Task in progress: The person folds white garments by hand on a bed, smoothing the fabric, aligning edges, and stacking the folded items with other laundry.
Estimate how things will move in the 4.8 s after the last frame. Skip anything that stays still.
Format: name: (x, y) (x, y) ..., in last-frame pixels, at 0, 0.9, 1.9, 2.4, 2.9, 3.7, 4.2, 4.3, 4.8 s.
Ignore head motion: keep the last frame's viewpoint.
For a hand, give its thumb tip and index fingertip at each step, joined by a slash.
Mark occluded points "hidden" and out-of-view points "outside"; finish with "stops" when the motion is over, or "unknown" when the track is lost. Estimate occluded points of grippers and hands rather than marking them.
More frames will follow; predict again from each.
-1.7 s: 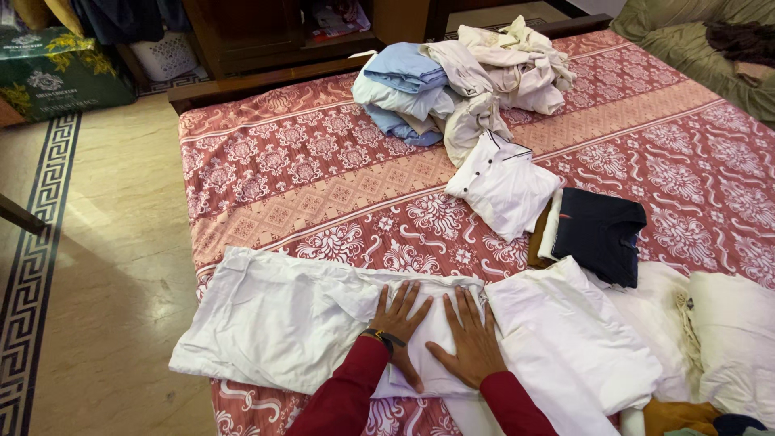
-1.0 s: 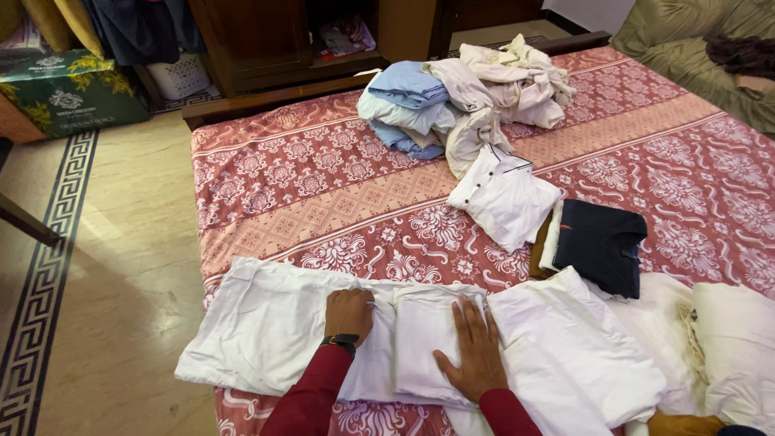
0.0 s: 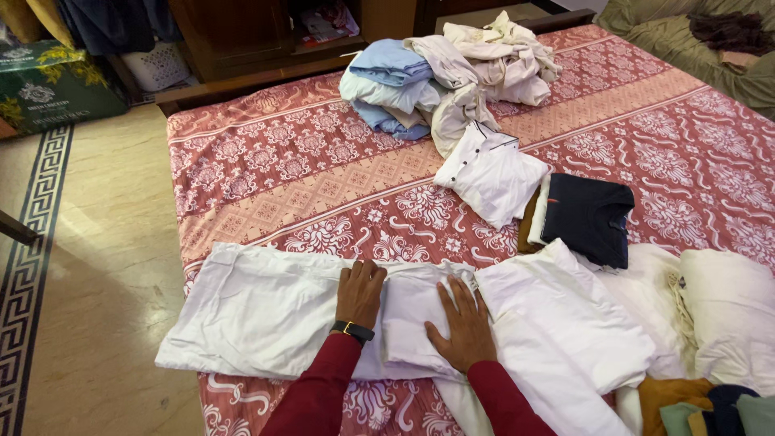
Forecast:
white trousers: (321, 312) (326, 316) (328, 315) (326, 317) (289, 308) (273, 312) (273, 288) (278, 289) (387, 306)
left hand: (377, 283)/(381, 277) (392, 365)/(403, 324) (395, 370)/(393, 288) (403, 338)/(373, 293) (306, 315)/(304, 289) (279, 370)/(268, 366) (197, 335)/(250, 303) (188, 325)/(228, 292) (281, 339)/(288, 310)
right hand: (428, 324)/(442, 282) (452, 324)/(454, 301) (429, 342)/(445, 278) (424, 294)/(453, 259) (376, 292)/(382, 269) (320, 316)/(319, 315) (326, 280)/(317, 278) (335, 286)/(328, 278) (470, 326)/(463, 303)

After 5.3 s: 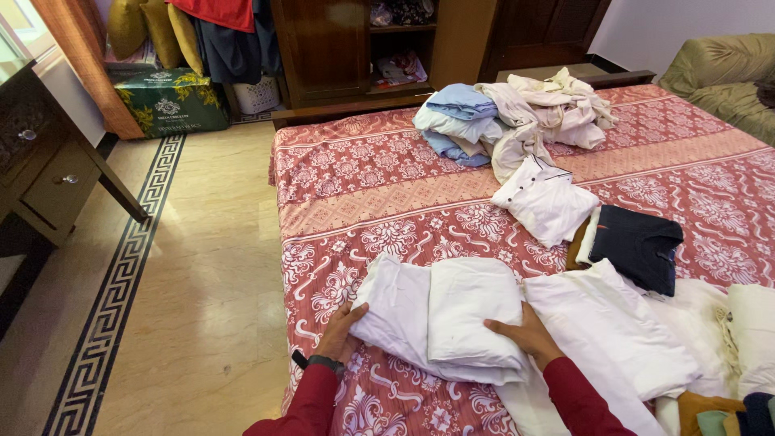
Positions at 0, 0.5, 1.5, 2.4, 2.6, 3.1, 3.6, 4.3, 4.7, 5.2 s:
white trousers: (442, 317) (457, 334) (407, 345) (400, 354) (396, 355) (398, 353) (401, 351) (398, 344) (395, 353) (409, 343)
left hand: (367, 310)/(367, 303) (384, 348)/(389, 286) (394, 306)/(405, 305) (400, 361)/(397, 308) (398, 362)/(393, 308) (391, 399)/(390, 307) (381, 408)/(391, 306) (377, 351)/(346, 303) (370, 340)/(367, 334) (377, 329)/(387, 326)
right hand: (487, 323)/(507, 303) (505, 333)/(522, 297) (427, 340)/(421, 302) (419, 347)/(423, 312) (406, 354)/(401, 317) (425, 367)/(405, 314) (446, 399)/(412, 306) (440, 379)/(448, 325) (416, 367)/(426, 345) (444, 349)/(429, 339)

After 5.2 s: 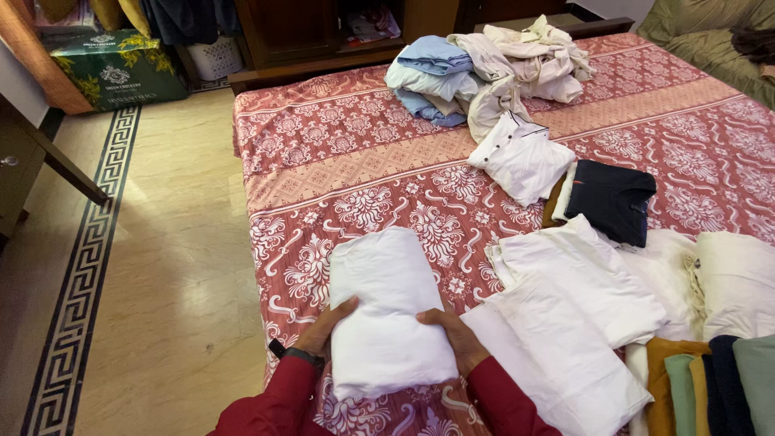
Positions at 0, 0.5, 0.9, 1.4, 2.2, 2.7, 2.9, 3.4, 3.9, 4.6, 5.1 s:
white trousers: (387, 312) (418, 312) (420, 304) (427, 307) stops
folded pinkish-white garment: (555, 354) (555, 354) (555, 354) (555, 354) (555, 354) (555, 354) (555, 354) (555, 354) (550, 349) (575, 323) (450, 286)
wide folded white garment: (579, 272) (579, 272) (579, 272) (579, 272) (574, 268) (572, 258) (568, 255) (561, 245) stops
left hand: (354, 301)/(366, 297) (388, 301)/(384, 286) (392, 300)/(373, 272) (401, 302)/(378, 258) (412, 315)/(412, 280) (413, 314)/(412, 280) (413, 314)/(412, 279) (413, 313)/(412, 279) (429, 323)/(413, 279) (491, 366)/(468, 314) (429, 309)/(418, 287)
right hand: (422, 316)/(409, 306) (452, 314)/(462, 284) (457, 311)/(465, 277) (458, 305)/(468, 279) (497, 277)/(509, 269) (553, 275)/(555, 280) (551, 275)/(552, 282) (546, 281)/(555, 279) (545, 333)/(572, 310) (607, 324)/(608, 293) (470, 280)/(486, 247)

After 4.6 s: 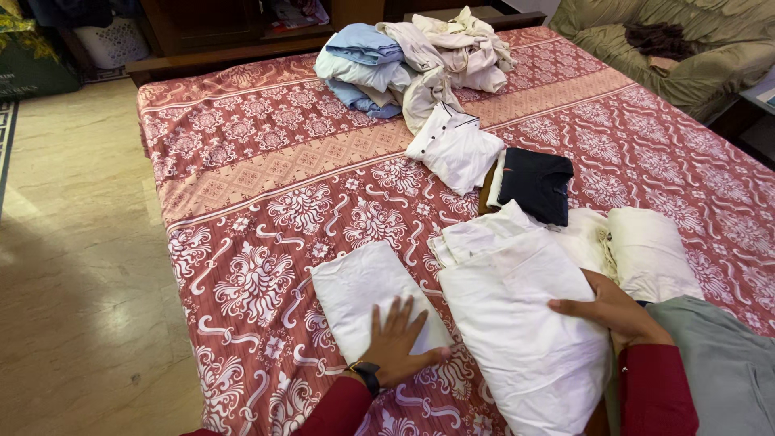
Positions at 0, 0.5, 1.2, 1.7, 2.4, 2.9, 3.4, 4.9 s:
folded pinkish-white garment: (527, 327) (390, 298) (374, 313) (376, 311) (375, 310) (474, 363) (497, 380) (490, 344)
wide folded white garment: (496, 230) (496, 230) (509, 273) (489, 272) (513, 267) (516, 261) stops
left hand: (445, 359)/(421, 308) (381, 309)/(369, 287) (356, 324)/(345, 306) (356, 324)/(345, 307) (356, 318)/(347, 301) (450, 369)/(436, 323) (446, 378)/(440, 361) (346, 311)/(341, 271)
right hand: (549, 307)/(548, 276) (420, 276)/(434, 240) (541, 278)/(598, 265) (460, 308)/(462, 286) (464, 288)/(465, 272) (498, 330)/(484, 305) (506, 368)/(515, 320) (362, 302)/(368, 266)

